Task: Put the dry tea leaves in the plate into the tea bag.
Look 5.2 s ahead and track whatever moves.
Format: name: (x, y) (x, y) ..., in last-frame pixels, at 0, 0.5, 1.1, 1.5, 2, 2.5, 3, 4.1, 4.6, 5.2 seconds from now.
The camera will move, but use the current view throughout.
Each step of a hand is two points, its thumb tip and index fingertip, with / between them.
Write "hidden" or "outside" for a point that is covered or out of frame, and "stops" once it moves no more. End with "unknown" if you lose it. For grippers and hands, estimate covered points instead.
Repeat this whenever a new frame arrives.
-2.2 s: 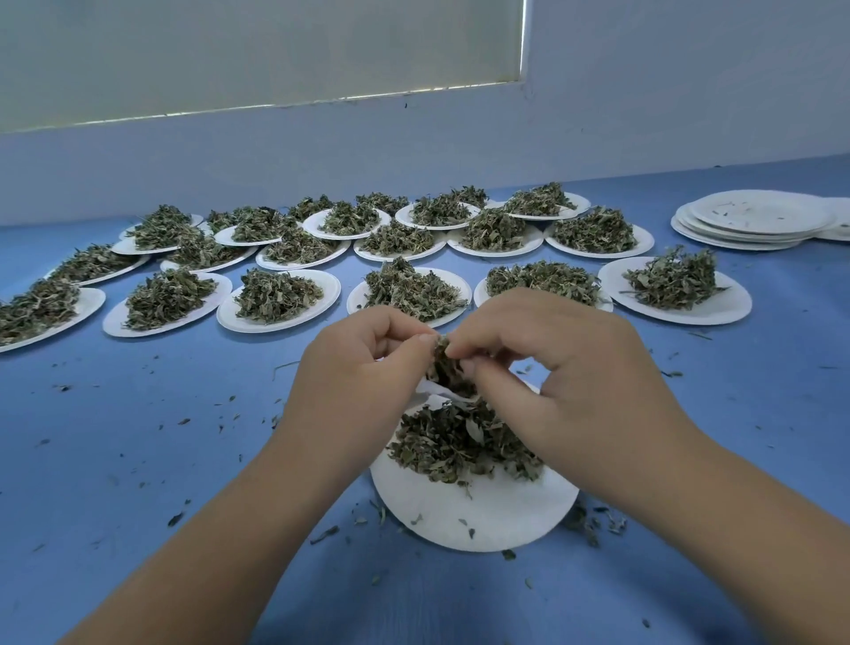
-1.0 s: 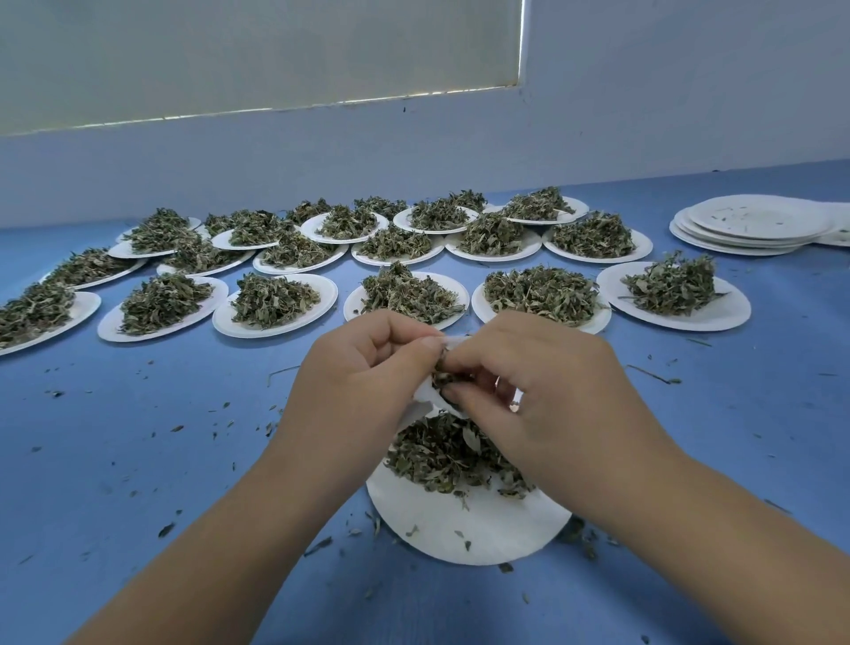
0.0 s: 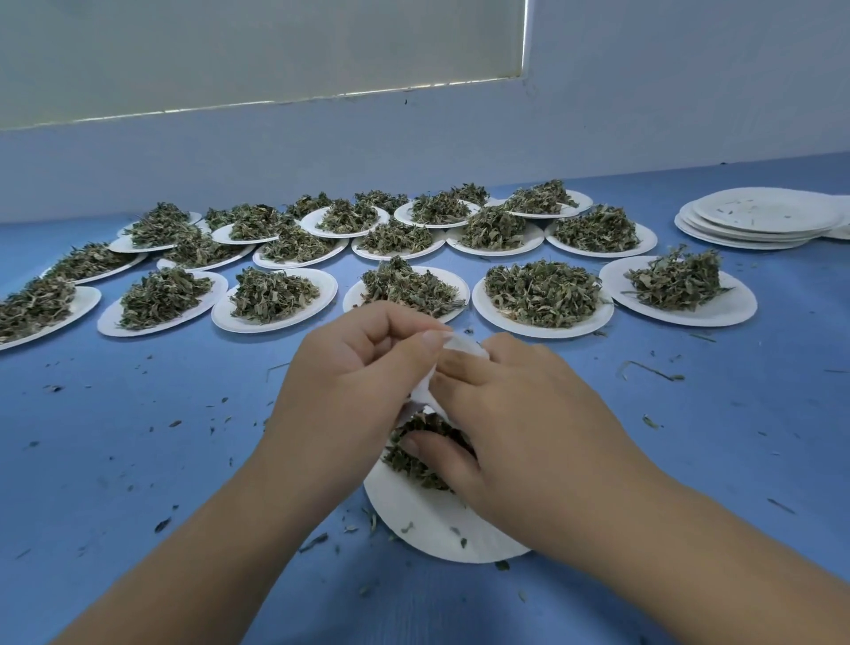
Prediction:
white tea bag: (438, 366) (429, 369) (386, 355) (375, 347) (369, 338) (368, 327) (407, 355) (442, 402) stops
bunch of dry tea leaves: (422, 450) (422, 450) (422, 450) (422, 450) (454, 449) (469, 443) (479, 399) (473, 375) (466, 376) (451, 382)
left hand: (438, 333)/(456, 349) (424, 327)/(445, 343) (353, 290)/(374, 297) (334, 275)/(358, 278) (335, 277)/(356, 281) (335, 286)/(353, 286) (379, 313)/(392, 323) (435, 349)/(451, 363) (436, 342)/(449, 355) (427, 334)/(441, 352)
right hand: (405, 439)/(430, 407) (420, 421)/(428, 406) (493, 313)/(480, 299) (451, 444)/(436, 360) (460, 429)/(437, 406) (469, 410)/(454, 406) (474, 387)/(468, 369) (441, 389)/(436, 362) (444, 376)/(439, 350) (453, 370)/(432, 354)

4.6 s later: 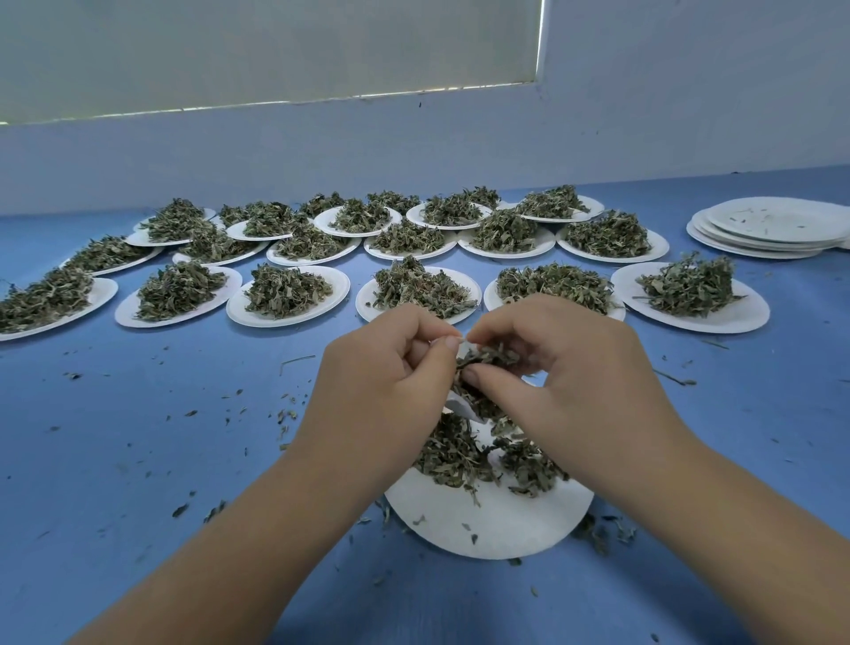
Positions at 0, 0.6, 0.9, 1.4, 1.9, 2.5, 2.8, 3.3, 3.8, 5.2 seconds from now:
white tea bag: (460, 396) (457, 395) (464, 396) (439, 353) (460, 365) (441, 341) (474, 368) (424, 345) (424, 347) (436, 352)
bunch of dry tea leaves: (485, 372) (469, 378) (478, 381) (459, 349) (467, 362) (450, 451) (450, 451) (450, 451) (477, 444) (469, 443)
left hand: (453, 339)/(467, 352) (445, 331)/(459, 349) (458, 336)/(472, 352) (413, 300)/(429, 313) (443, 323)/(461, 336) (418, 303)/(434, 315) (455, 332)/(474, 342) (389, 283)/(410, 289) (391, 288)/(411, 290) (401, 297)/(422, 300)
right hand: (461, 373)/(457, 347) (470, 367)/(451, 351) (462, 368)/(465, 367) (461, 377)/(460, 302) (470, 370)/(460, 350) (472, 404)/(419, 353) (441, 426)/(424, 402) (523, 420)/(481, 378) (510, 458)/(468, 412) (489, 506)/(464, 387)

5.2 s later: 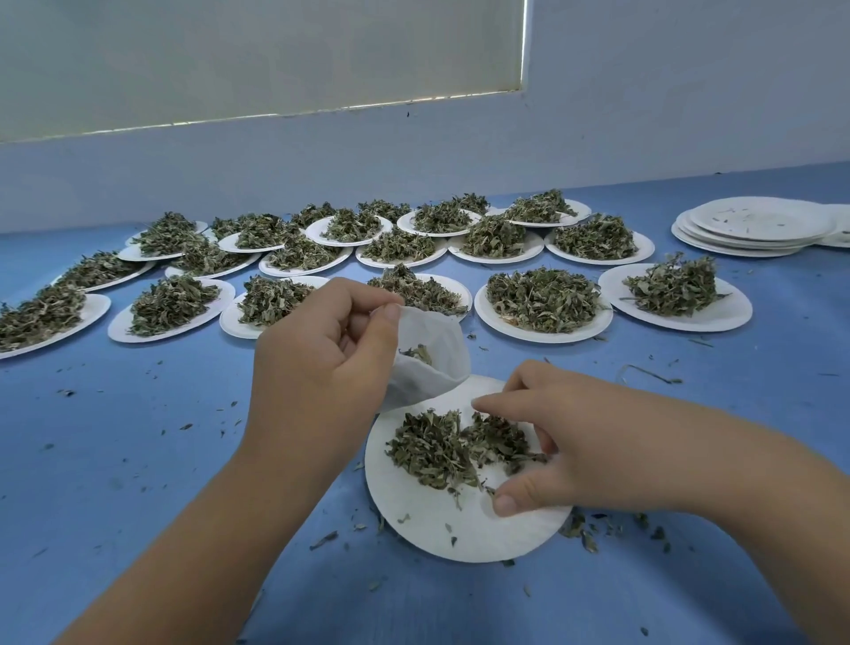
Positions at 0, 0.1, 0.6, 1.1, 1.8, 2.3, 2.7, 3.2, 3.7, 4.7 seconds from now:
white tea bag: (425, 359) (428, 358) (409, 350) (383, 339) (448, 387) (446, 405) (440, 369) (427, 356) (438, 365) (423, 356)
bunch of dry tea leaves: (460, 447) (458, 447) (454, 448) (460, 446) (461, 388) (443, 460) stops
left hand: (389, 306)/(409, 309) (391, 308)/(410, 309) (375, 294)/(394, 300) (346, 278)/(364, 285) (429, 345)/(433, 352) (439, 347)/(448, 356) (414, 328)/(429, 342) (399, 313)/(414, 324) (417, 327)/(429, 344) (394, 307)/(411, 319)
right hand: (481, 509)/(455, 392) (477, 497)/(454, 401) (475, 446)/(458, 436) (484, 431)/(476, 431) (465, 393)/(460, 400) (446, 391)/(442, 386) (504, 364)/(458, 366) (410, 438)/(444, 361) (455, 394)/(456, 399) (472, 329)/(485, 364)

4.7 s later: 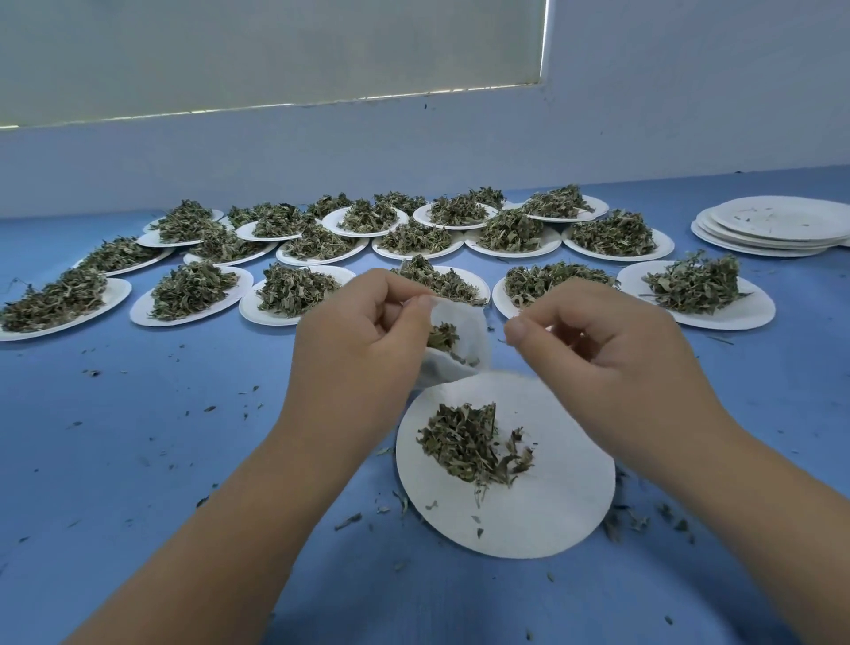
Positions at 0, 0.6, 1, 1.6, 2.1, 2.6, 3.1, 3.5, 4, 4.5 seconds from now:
white tea bag: (452, 343) (419, 325) (423, 322) (451, 346) (473, 364) (478, 379) (481, 383) (472, 368) (459, 342) (477, 357)
bunch of dry tea leaves: (470, 444) (458, 443) (453, 440) (513, 349) (505, 366) (497, 357) (487, 360) (479, 362) (464, 332) (478, 352)
left hand: (423, 294)/(441, 307) (383, 273)/(401, 280) (387, 275)/(405, 285) (428, 304)/(435, 312) (462, 330)/(470, 338) (466, 331)/(478, 336) (468, 333)/(490, 338) (457, 321)/(476, 328) (432, 290)/(444, 303) (458, 312)/(479, 321)
right hand: (503, 317)/(515, 353) (426, 452)/(408, 412) (442, 437)/(422, 432) (481, 358)/(468, 341) (472, 373)/(487, 368) (467, 374)/(469, 344) (473, 362)/(477, 353) (493, 352)/(456, 339) (469, 398)/(490, 303) (494, 356)/(496, 345)

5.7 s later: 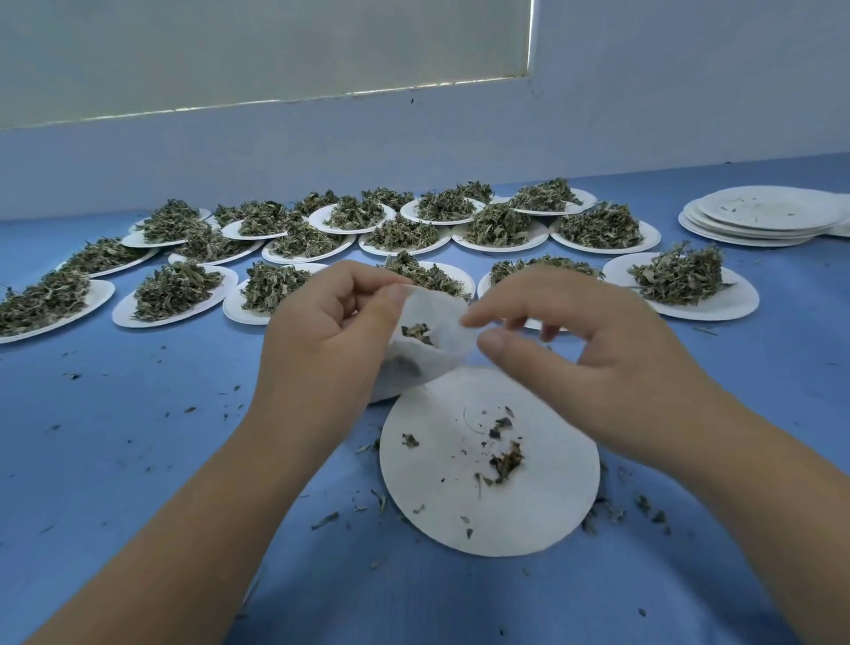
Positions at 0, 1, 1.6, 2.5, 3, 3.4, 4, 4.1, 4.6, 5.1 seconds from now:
white tea bag: (428, 342) (425, 342) (427, 343) (436, 347) (461, 362) (452, 364) (390, 323) (385, 322) (406, 331) (418, 334)
bunch of dry tea leaves: (417, 334) (416, 334) (416, 334) (422, 340) (442, 358) (445, 363) (400, 311) (396, 309) (401, 318) (411, 327)
left hand: (402, 283)/(417, 290) (395, 284)/(416, 290) (395, 284)/(415, 290) (404, 291)/(428, 295) (433, 311)/(450, 321) (438, 318)/(459, 325) (354, 258)/(372, 261) (348, 255)/(367, 254) (368, 269)/(390, 269) (381, 279)/(401, 281)
right hand: (479, 334)/(455, 324) (491, 441)/(468, 439) (506, 450)/(454, 439) (502, 430)/(476, 452) (509, 392)/(493, 393) (471, 357)/(461, 364) (448, 399)/(429, 384) (426, 437)/(398, 414) (419, 449)/(394, 454) (440, 431)/(437, 442)

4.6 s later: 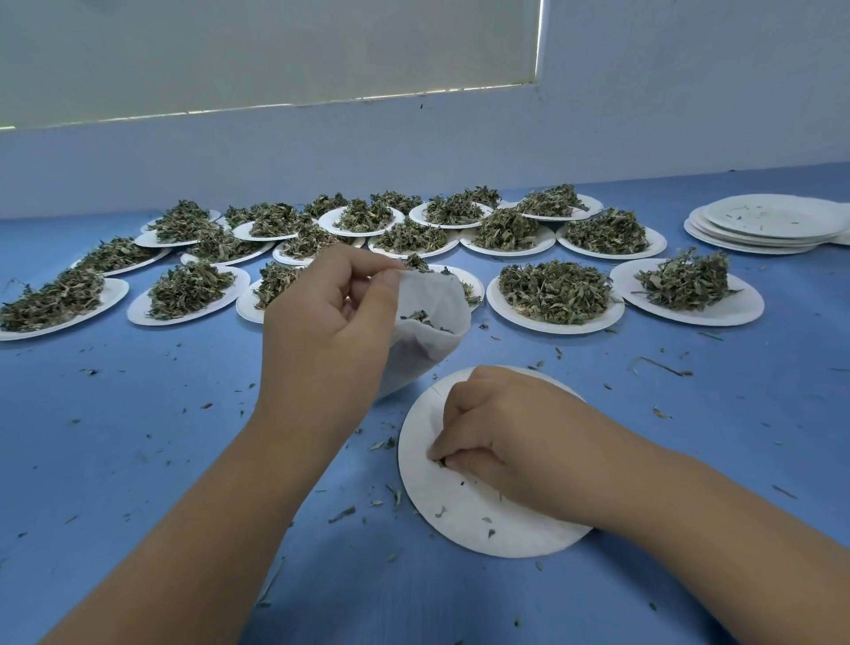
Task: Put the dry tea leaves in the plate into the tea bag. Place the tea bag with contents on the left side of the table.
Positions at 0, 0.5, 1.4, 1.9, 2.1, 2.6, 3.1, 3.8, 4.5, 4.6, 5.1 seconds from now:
white tea bag: (424, 331) (435, 335) (500, 384) (505, 399) (519, 430) (495, 379) (511, 405) (507, 379) (473, 348) (468, 340) (456, 333)
bunch of dry tea leaves: (420, 319) (428, 328) hidden hidden hidden hidden hidden hidden (490, 339) (480, 334) hidden
left hand: (388, 271)/(411, 271) (400, 280)/(420, 283) (485, 339)/(510, 344) (500, 339)/(519, 348) (522, 363)/(544, 372) (478, 324)/(501, 332) (511, 354)/(532, 361) (498, 334)/(511, 341) (482, 389)/(476, 337) (471, 369)/(466, 333) (435, 338)/(448, 335)
right hand: (434, 447)/(408, 452) (456, 429)/(453, 439) (460, 372)/(465, 355) (466, 351)/(469, 360) (490, 370)/(504, 381) (488, 400)/(430, 337) (487, 373)/(480, 379) (485, 354)/(465, 344) (527, 314)/(501, 296) (520, 305)/(495, 287) (433, 359)/(446, 337)

